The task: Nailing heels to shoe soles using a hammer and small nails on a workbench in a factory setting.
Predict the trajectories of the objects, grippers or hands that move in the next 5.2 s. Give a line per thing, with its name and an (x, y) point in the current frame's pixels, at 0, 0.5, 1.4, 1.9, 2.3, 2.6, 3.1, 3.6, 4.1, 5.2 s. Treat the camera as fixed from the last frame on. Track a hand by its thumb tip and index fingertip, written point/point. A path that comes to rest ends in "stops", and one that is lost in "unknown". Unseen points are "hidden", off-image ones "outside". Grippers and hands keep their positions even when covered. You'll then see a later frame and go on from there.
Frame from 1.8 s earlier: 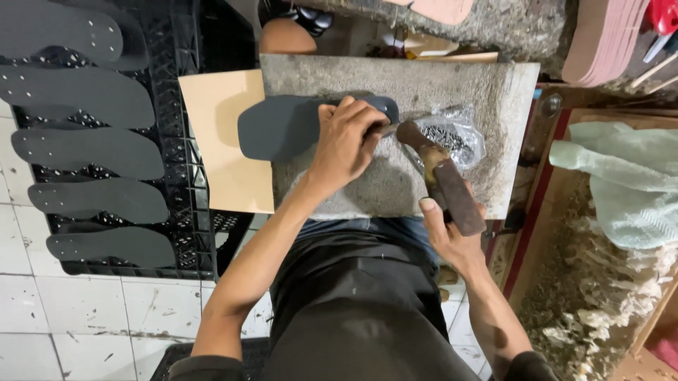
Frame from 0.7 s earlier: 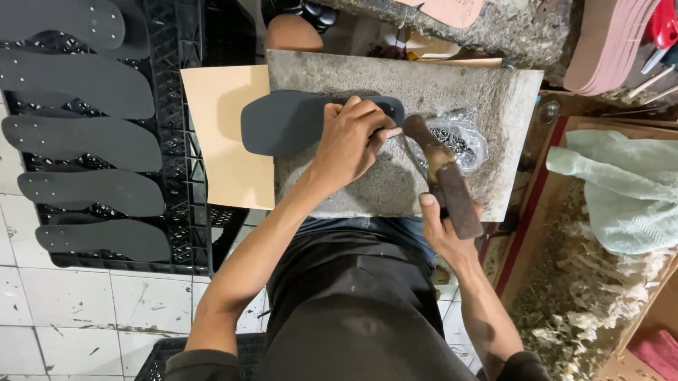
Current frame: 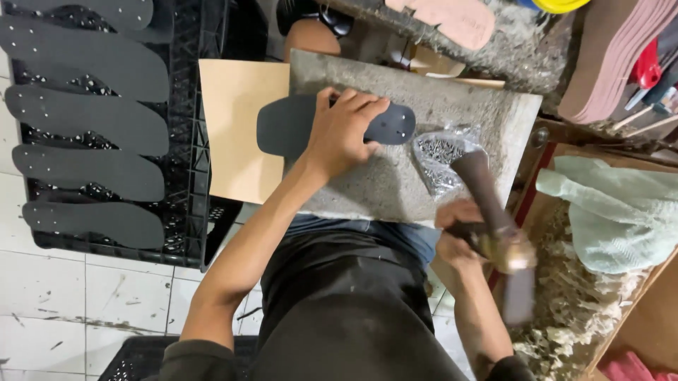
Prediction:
cobbler's hammer with dark handle: (496, 239) (424, 167) (384, 211) (384, 211) (384, 211) (384, 211) (384, 211) (378, 211) (450, 185) (526, 232)
dark gray shoe sole with heel: (334, 125) (335, 130) (349, 125) (346, 134) (350, 125) (349, 123) (349, 123) (350, 126) (344, 126) (338, 128)
left hand: (379, 144)/(386, 107) (375, 150)/(386, 110) (378, 143)/(400, 126) (358, 144)/(378, 156) (370, 141)/(382, 129) (416, 168)/(420, 155) (393, 141)/(400, 131) (400, 120)/(396, 121) (396, 119)/(393, 125) (363, 148)/(367, 108)
right hand: (427, 200)/(430, 189) (407, 193)/(421, 179) (437, 154)/(445, 148) (434, 159)/(439, 153) (450, 155)/(449, 153) (453, 162)/(450, 159) (400, 206)/(398, 189) (381, 227)/(390, 210) (428, 208)/(424, 212) (436, 206)/(433, 211)

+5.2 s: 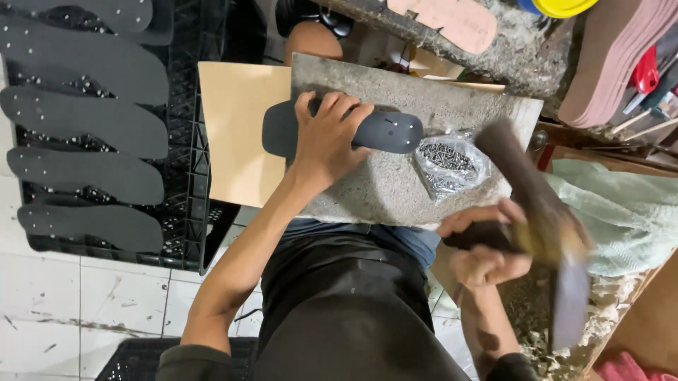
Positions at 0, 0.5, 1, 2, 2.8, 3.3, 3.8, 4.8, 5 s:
cobbler's hammer with dark handle: (530, 235) (422, 170) (411, 181) (385, 215) (385, 215) (384, 217) (440, 188) (512, 225) (421, 177)
left hand: (365, 149)/(370, 109) (364, 147)/(369, 113) (364, 147)/(373, 110) (404, 159)/(409, 130) (402, 163)/(404, 161) (400, 136)/(399, 140) (393, 137)/(397, 141) (379, 153)/(388, 107) (373, 148)/(381, 110)
right hand: (438, 208)/(435, 213) (413, 179)/(427, 155) (402, 209)/(420, 198) (457, 157)/(455, 155) (409, 189)/(404, 186) (392, 236)/(401, 216) (422, 212)/(430, 190) (472, 242)/(469, 212) (435, 217)/(444, 181)

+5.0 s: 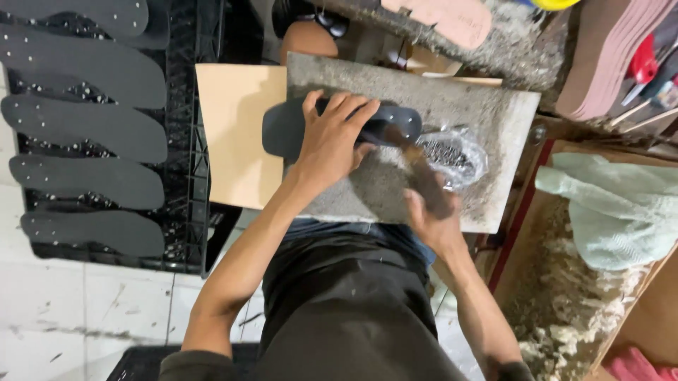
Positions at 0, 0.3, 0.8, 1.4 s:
cobbler's hammer with dark handle: (418, 169) (489, 234) (424, 159) (373, 210)
left hand: (371, 143)/(378, 104) (367, 143)/(376, 104) (369, 140)/(375, 105) (382, 160)/(378, 145)
right hand: (434, 210)/(443, 174) (441, 229)/(439, 200) (404, 185)/(414, 169) (380, 221)/(398, 204)

